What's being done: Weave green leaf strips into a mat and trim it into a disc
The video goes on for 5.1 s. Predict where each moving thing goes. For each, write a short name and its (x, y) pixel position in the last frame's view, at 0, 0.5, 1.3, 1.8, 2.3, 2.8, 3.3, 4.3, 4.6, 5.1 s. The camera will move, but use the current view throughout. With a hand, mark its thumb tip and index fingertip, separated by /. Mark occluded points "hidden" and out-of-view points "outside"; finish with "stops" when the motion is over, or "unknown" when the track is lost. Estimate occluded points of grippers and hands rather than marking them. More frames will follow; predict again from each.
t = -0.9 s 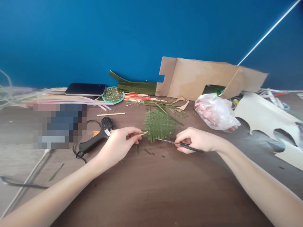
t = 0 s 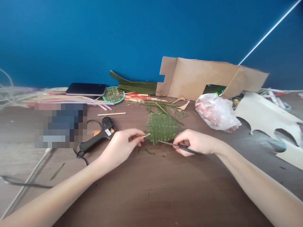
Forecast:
woven green leaf disc with stick handle: (161, 127) (159, 123) (158, 121) (159, 120) (158, 120) (158, 120) (156, 118) stops
black-handled scissors: (178, 146) (178, 148) (179, 142) (177, 142) (176, 142) (176, 142) stops
right hand: (178, 151)/(181, 153) (179, 154)/(181, 154) (177, 150)/(182, 150) (176, 150)/(181, 150) (176, 150)/(180, 150) (175, 149)/(181, 150) (175, 150)/(180, 150) (173, 149)/(179, 149) stops

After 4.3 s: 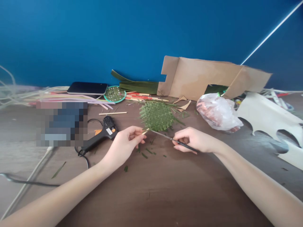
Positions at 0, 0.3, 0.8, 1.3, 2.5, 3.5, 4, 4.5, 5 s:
woven green leaf disc with stick handle: (157, 117) (157, 117) (157, 117) (158, 117) (157, 116) (161, 116) (149, 123) (149, 128) (151, 132)
black-handled scissors: (175, 141) (175, 141) (175, 141) (175, 141) (176, 144) (178, 148) (184, 145) (184, 149) (182, 150)
left hand: (145, 136)/(145, 135) (146, 135)/(145, 135) (147, 136)/(146, 136) (148, 137)/(146, 136) (145, 134)/(145, 134) (134, 125)/(137, 125) (125, 119)/(127, 122) (129, 121)/(131, 126) (130, 123)/(132, 129)
right hand: (174, 148)/(180, 149) (174, 149)/(179, 149) (173, 149)/(179, 149) (174, 149)/(179, 149) (176, 153)/(180, 153) (177, 159)/(179, 156) (188, 156)/(186, 154) (187, 161)/(187, 159) (185, 162)/(184, 160)

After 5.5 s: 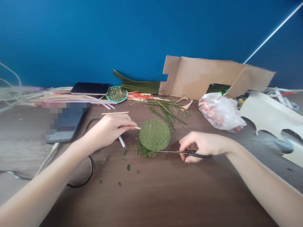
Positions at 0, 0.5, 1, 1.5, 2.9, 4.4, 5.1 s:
woven green leaf disc with stick handle: (154, 135) (154, 135) (154, 134) (155, 130) (156, 128) (158, 127) (158, 125)
right hand: (186, 163)/(185, 162) (186, 161)/(188, 162) (186, 160)/(188, 160) (184, 158)/(187, 158) (183, 157)/(185, 155) stops

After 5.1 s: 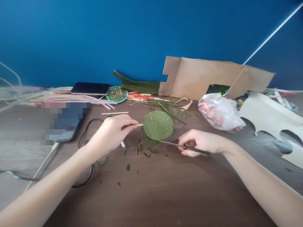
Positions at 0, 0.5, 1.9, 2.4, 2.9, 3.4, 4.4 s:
woven green leaf disc with stick handle: (158, 125) (159, 124) (159, 122) (158, 121) (159, 118) (159, 118) (159, 115)
right hand: (182, 155)/(185, 155) (182, 154)/(185, 154) (180, 152)/(184, 153) (181, 154)/(184, 154) (178, 151)/(182, 152) (177, 150)/(183, 150) (179, 148)/(182, 149)

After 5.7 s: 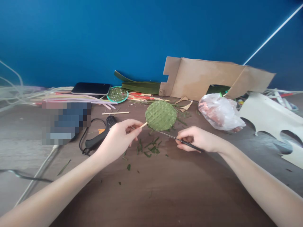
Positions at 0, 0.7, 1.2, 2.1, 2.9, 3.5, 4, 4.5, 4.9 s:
left hand: (142, 129)/(143, 129) (143, 129)/(145, 131) (144, 130)/(146, 130) (145, 133)/(147, 132) (148, 134)/(149, 133) (149, 134)/(149, 133) stops
right hand: (178, 148)/(183, 148) (178, 147)/(183, 148) (177, 148)/(183, 148) (177, 147)/(184, 148) (176, 147)/(183, 148) (176, 148)/(182, 148) (174, 148)/(179, 148) stops

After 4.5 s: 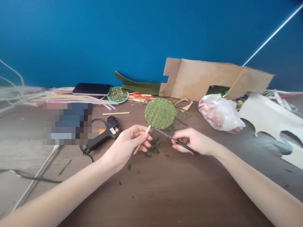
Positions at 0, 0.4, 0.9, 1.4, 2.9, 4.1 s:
woven green leaf disc with stick handle: (160, 113) (159, 113) (150, 108) (158, 115) (160, 117) (160, 117)
left hand: (150, 136)/(150, 133) (151, 136)/(150, 133) (145, 130)/(148, 131) (145, 131)/(147, 137) (147, 132)/(148, 140) (149, 135)/(150, 141)

